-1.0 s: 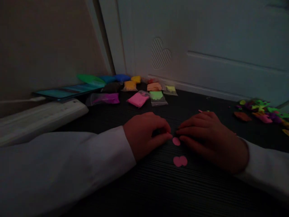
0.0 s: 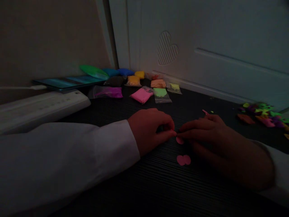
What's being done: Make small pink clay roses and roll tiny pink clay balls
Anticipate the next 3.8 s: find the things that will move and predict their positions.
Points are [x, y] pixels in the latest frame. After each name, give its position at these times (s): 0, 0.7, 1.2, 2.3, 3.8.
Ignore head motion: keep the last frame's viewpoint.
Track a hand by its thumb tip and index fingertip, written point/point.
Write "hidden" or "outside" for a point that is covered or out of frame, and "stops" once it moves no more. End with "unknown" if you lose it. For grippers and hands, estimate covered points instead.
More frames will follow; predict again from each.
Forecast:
left hand: [175, 134]/[173, 132] [172, 138]/[172, 134] [181, 140]/[173, 136] [176, 136]/[166, 138] [169, 137]/[171, 131]
right hand: [192, 142]/[179, 142] [190, 140]/[179, 134] [191, 142]/[183, 136] [204, 129]/[194, 122] [217, 128]/[223, 129]

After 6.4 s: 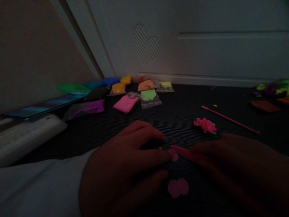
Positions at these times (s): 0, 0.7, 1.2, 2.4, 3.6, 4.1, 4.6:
flat pink clay disc: [174, 156] [173, 156] [174, 156] [177, 153] [181, 156] [181, 150] [179, 155]
pink plastic clay knife: [190, 155] [190, 155] [192, 152] [220, 118] stops
left hand: [163, 168]/[175, 158] [161, 162]/[172, 155] [172, 155]/[173, 146] [177, 150]/[177, 147] [179, 157]/[179, 156] [175, 156]/[177, 142] [175, 157]/[179, 156]
right hand: [202, 162]/[189, 157] [203, 163]/[191, 155] [208, 159]/[194, 151] [214, 143]/[209, 140] [183, 169]/[181, 167] [184, 162]/[183, 164] [187, 167]/[180, 164]

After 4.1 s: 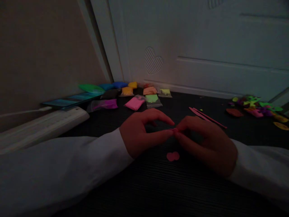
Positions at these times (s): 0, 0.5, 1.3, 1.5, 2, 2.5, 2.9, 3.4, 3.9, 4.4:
flat pink clay disc: [175, 130] [174, 133] [173, 136] [175, 130] [174, 132] [174, 141] [174, 138] [173, 138] [180, 151] [181, 153]
left hand: [172, 133]/[173, 126] [172, 133]/[174, 134] [172, 130]/[173, 131] [174, 136]/[173, 129] [174, 135]/[172, 134] [173, 144]/[173, 144] [173, 143]/[174, 141] [171, 144]/[173, 142] [166, 144]/[171, 146] [166, 148]/[170, 151]
right hand: [177, 136]/[176, 139] [178, 140]/[174, 139] [176, 140]/[176, 144] [177, 134]/[176, 140] [178, 137]/[175, 140] [178, 143]/[179, 145] [178, 138]/[178, 141] [178, 142]/[180, 142] [184, 152]/[187, 156] [186, 154]/[186, 153]

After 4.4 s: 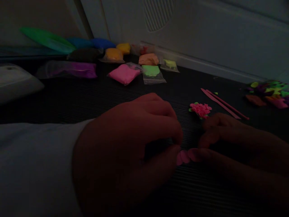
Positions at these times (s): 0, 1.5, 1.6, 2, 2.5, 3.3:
right hand: [199, 155]/[198, 152] [200, 157]/[190, 155] [200, 157]/[191, 158] [215, 158]/[210, 167] [217, 134]/[207, 123] [221, 121]/[213, 107]

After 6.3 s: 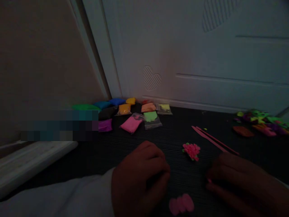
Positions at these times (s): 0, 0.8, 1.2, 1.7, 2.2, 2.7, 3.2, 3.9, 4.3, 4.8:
tiny pink clay ball: [210, 181] [206, 176] [204, 173] [209, 179] [208, 179] [207, 180] [206, 175] [204, 176] [205, 172] [205, 192]
left hand: [164, 173]/[172, 178] [169, 176]/[172, 180] [168, 177]/[171, 181] [168, 177]/[171, 182] [166, 176]/[172, 180] [167, 178]/[172, 180] [167, 178]/[172, 180] [169, 177]/[171, 182] [169, 176]/[173, 178] [176, 179]/[185, 179]
right hand: [212, 185]/[208, 184] [226, 197]/[211, 190] [222, 196]/[206, 185] [229, 192]/[208, 177] [226, 196]/[208, 185] [225, 198]/[210, 190] [226, 192]/[206, 179] [223, 194]/[204, 180] [222, 189]/[202, 173] [228, 204]/[203, 193]

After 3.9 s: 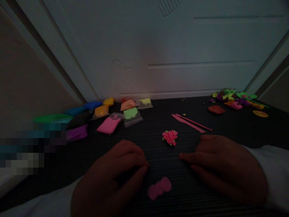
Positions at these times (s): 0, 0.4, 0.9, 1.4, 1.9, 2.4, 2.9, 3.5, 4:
tiny pink clay ball: [181, 158] [181, 154] [181, 172] [180, 170] [181, 171] hidden hidden [182, 173] [182, 173]
left hand: [145, 168]/[149, 172] [145, 167]/[151, 168] [153, 168]/[163, 166] [164, 173]/[180, 171] [167, 180]/[183, 173] [165, 186]/[188, 173] [166, 189]/[187, 172] [168, 190]/[185, 172] [170, 195]/[186, 173]
right hand: [196, 169]/[181, 162] [195, 166]/[179, 156] [199, 177]/[180, 174] [203, 183]/[179, 174] [204, 175]/[187, 175] [203, 169]/[190, 169] stops

